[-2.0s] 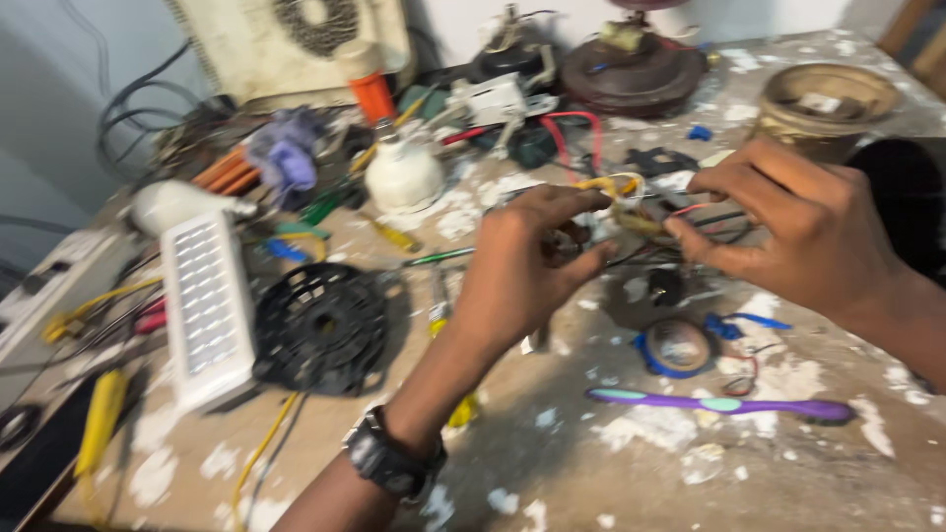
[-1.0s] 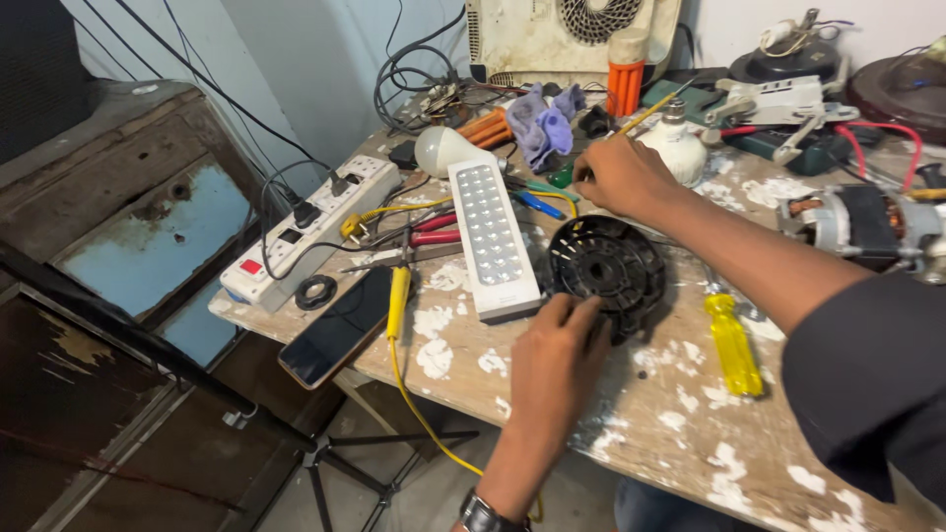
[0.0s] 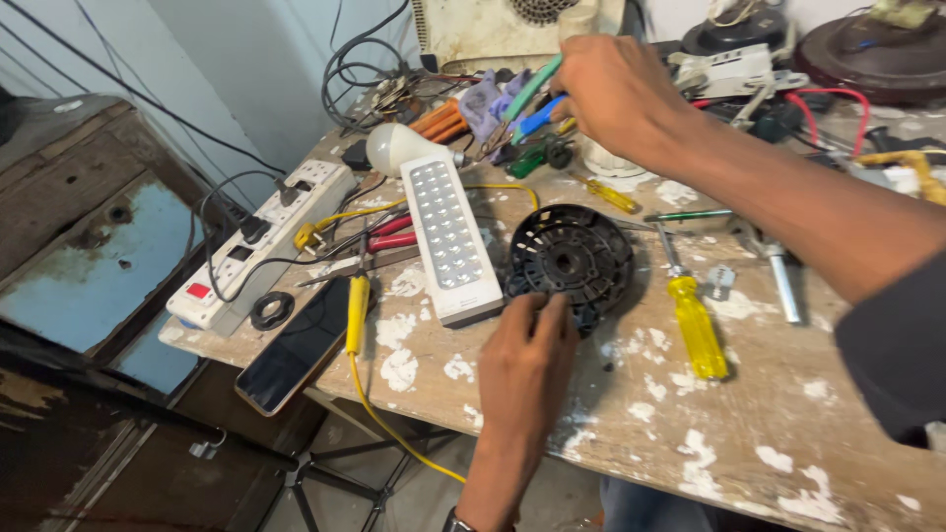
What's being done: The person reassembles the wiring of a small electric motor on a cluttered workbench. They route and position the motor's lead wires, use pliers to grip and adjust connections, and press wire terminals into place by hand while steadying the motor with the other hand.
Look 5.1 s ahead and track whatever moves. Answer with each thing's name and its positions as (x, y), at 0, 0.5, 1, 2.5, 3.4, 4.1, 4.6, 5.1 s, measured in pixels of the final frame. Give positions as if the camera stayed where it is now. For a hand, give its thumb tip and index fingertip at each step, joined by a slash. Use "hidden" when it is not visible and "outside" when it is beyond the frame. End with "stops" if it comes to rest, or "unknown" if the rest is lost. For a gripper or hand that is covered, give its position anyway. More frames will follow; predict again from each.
pliers with green and blue handles: (514, 121) (713, 192) outside outside outside outside outside outside
left hand: (565, 319)/(561, 295) (815, 218)/(741, 136) outside outside outside outside outside outside
right hand: (559, 107)/(553, 86) (888, 232)/(862, 202) outside outside outside outside outside outside

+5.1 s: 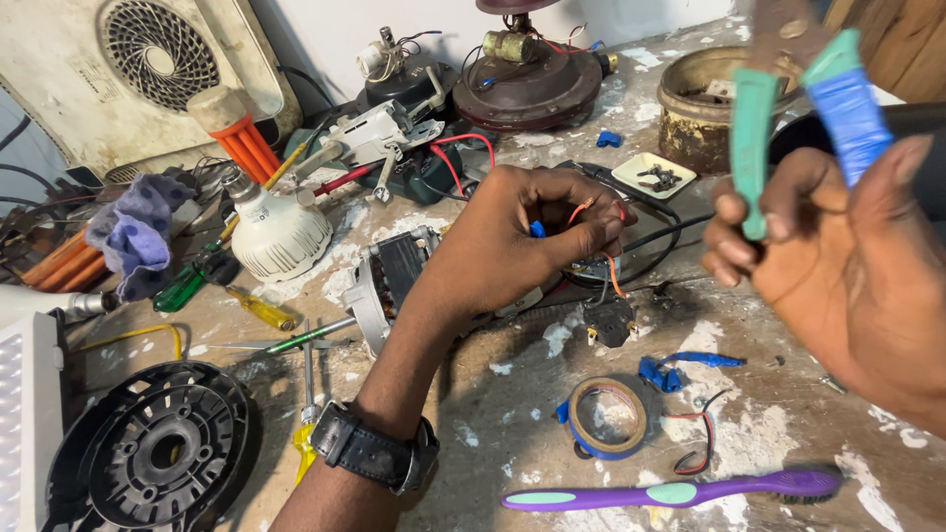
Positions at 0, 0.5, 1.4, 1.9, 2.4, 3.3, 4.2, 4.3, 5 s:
pliers with green and blue handles: (795, 81) (677, 168) (651, 205) (667, 209) (676, 237) (682, 230) (704, 238) (710, 236) (718, 246)
left hand: (614, 227)/(621, 219) (608, 241)/(618, 223) (615, 252)/(624, 240) (620, 246)/(631, 234) (595, 200)/(598, 201) (591, 198)/(605, 177) (601, 208)/(616, 182) (600, 211)/(612, 185) (616, 229)/(629, 200)
right hand: (908, 147)/(786, 242) (685, 273)/(702, 307) (665, 297)/(685, 244) (673, 285)/(691, 229) (688, 312)/(723, 272) (696, 294)/(751, 257) (688, 303)/(763, 181) (697, 303)/(767, 181) (691, 306)/(754, 193)

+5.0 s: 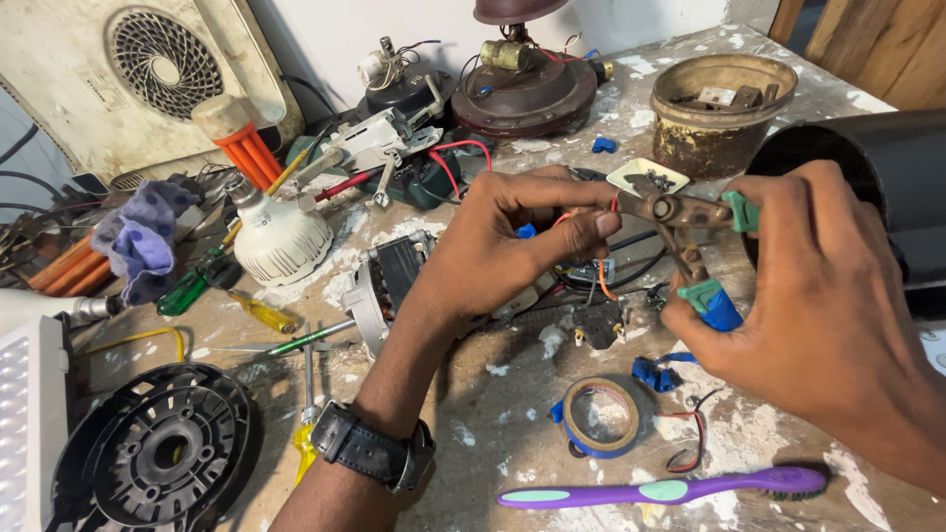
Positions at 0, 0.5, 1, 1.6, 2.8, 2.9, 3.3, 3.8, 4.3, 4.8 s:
pliers with green and blue handles: (705, 247) (710, 249) (708, 252) (714, 253) (736, 232) (731, 234) (721, 244) (720, 245) (724, 244) (728, 244)
left hand: (605, 230)/(618, 202) (604, 229)/(617, 199) (601, 227)/(622, 199) (600, 232)/(622, 207) (601, 223)/(622, 204) (602, 221)/(620, 199) (596, 199)/(626, 192) (598, 215)/(623, 196) stops
right hand: (680, 305)/(738, 195) (692, 307)/(747, 208) (688, 308)/(744, 216) (707, 301)/(756, 218) (712, 286)/(777, 170) (714, 295)/(777, 180) (706, 303)/(760, 192) (728, 300)/(753, 190) stops

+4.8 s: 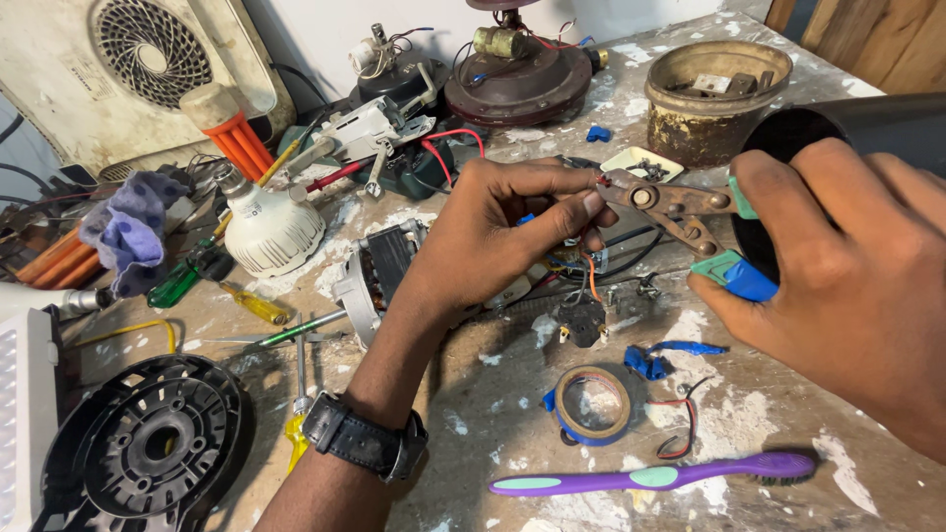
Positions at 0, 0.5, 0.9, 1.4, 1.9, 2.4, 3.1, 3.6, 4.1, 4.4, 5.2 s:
pliers with green and blue handles: (717, 231) (712, 234) (710, 234) (710, 234) (699, 223) (703, 209) (717, 183) (683, 199) (735, 162) (677, 235) (631, 325)
red and orange motor lead wires with black switch: (588, 238) (587, 238) (585, 239) (583, 239) (582, 232) (580, 230) (582, 233) (583, 239) (580, 233) (582, 232) (584, 260)
left hand: (585, 204)/(609, 186) (585, 204)/(607, 190) (582, 203)/(604, 193) (580, 203)/(602, 192) (574, 190)/(598, 180) (569, 185)/(592, 180) (573, 192)/(591, 190) (577, 208)/(586, 208) (571, 195)/(592, 183) (576, 190)/(593, 182) (586, 256)/(607, 238)
right hand: (724, 284)/(743, 173) (714, 278)/(749, 180) (711, 282)/(748, 184) (703, 277)/(729, 192) (687, 268)/(742, 188) (722, 258)/(743, 219) (764, 193)/(766, 167) (786, 194)/(803, 185) (778, 194)/(755, 141) (688, 276)/(681, 253) (662, 402)/(670, 365)

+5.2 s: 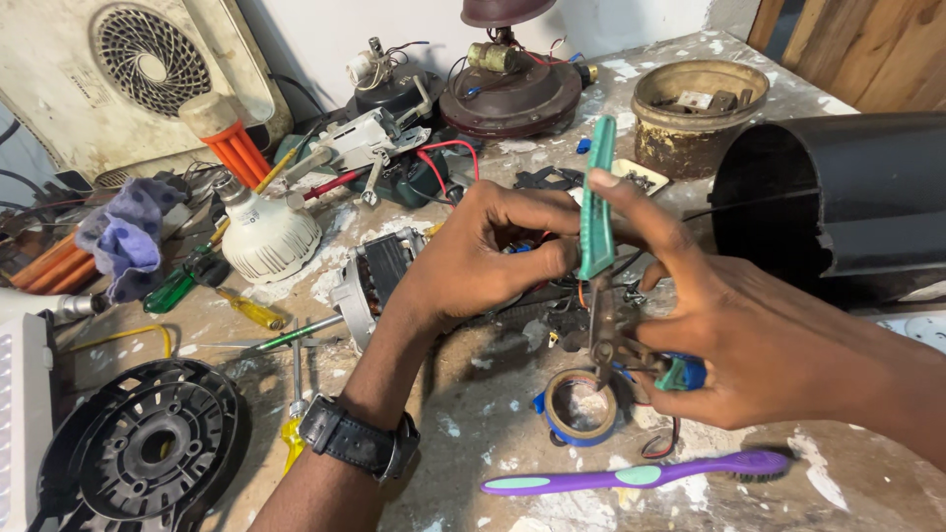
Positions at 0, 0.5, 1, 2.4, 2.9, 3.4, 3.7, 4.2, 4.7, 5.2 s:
pliers with green and blue handles: (618, 328) (686, 236) (698, 229) (789, 245) (818, 256) (729, 181) (715, 202) stops
red and orange motor lead wires with black switch: (573, 266) (580, 246) (583, 245) hidden (604, 233) (589, 223) (589, 222) (592, 233) stops
left hand: (575, 263)/(595, 246) (588, 230)/(597, 190) (571, 177)/(557, 102) (680, 213)/(667, 160) (630, 270)/(608, 222) (594, 209)/(592, 158) (597, 212)/(595, 156) (599, 213)/(595, 162) stops
right hand: (647, 402)/(654, 367) (672, 282)/(703, 298) (695, 278)/(706, 325) (703, 351)/(672, 176) (702, 306)/(742, 153) (738, 244)/(761, 95) (729, 264)/(748, 127) (727, 262)/(756, 129) (730, 254)/(762, 132) (733, 255)/(769, 126)

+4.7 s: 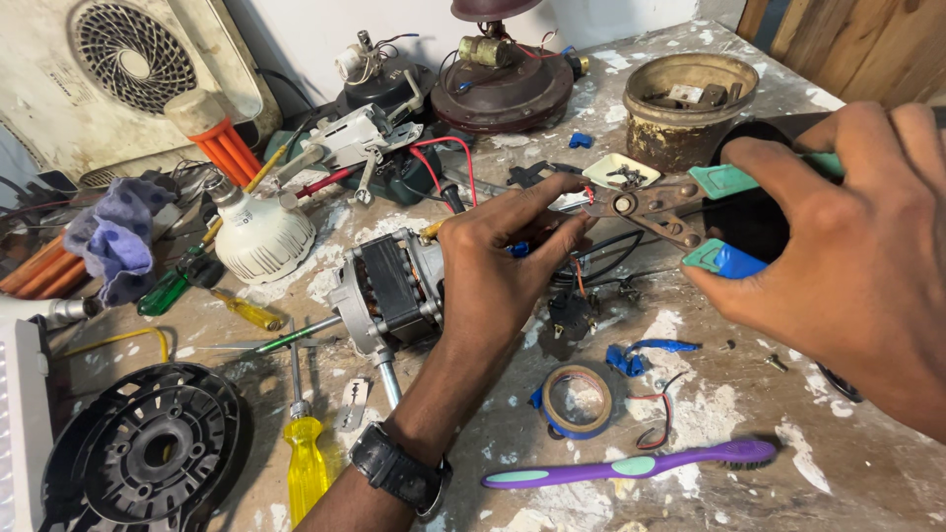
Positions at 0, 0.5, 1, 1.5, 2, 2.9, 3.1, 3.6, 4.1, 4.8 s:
left hand: (582, 224)/(578, 179) (585, 222)/(581, 179) (587, 222)/(580, 182) (581, 221)/(575, 196) (581, 220)/(575, 203) (578, 224)/(573, 207) (579, 224)/(574, 211) stops
right hand: (706, 264)/(735, 153) (710, 264)/(740, 148) (716, 265)/(738, 156) (722, 273)/(744, 172) (715, 290)/(740, 192) (698, 271)/(723, 165) (694, 269)/(717, 170) (695, 281)/(717, 176) (697, 278)/(721, 181) (705, 293)/(728, 198)

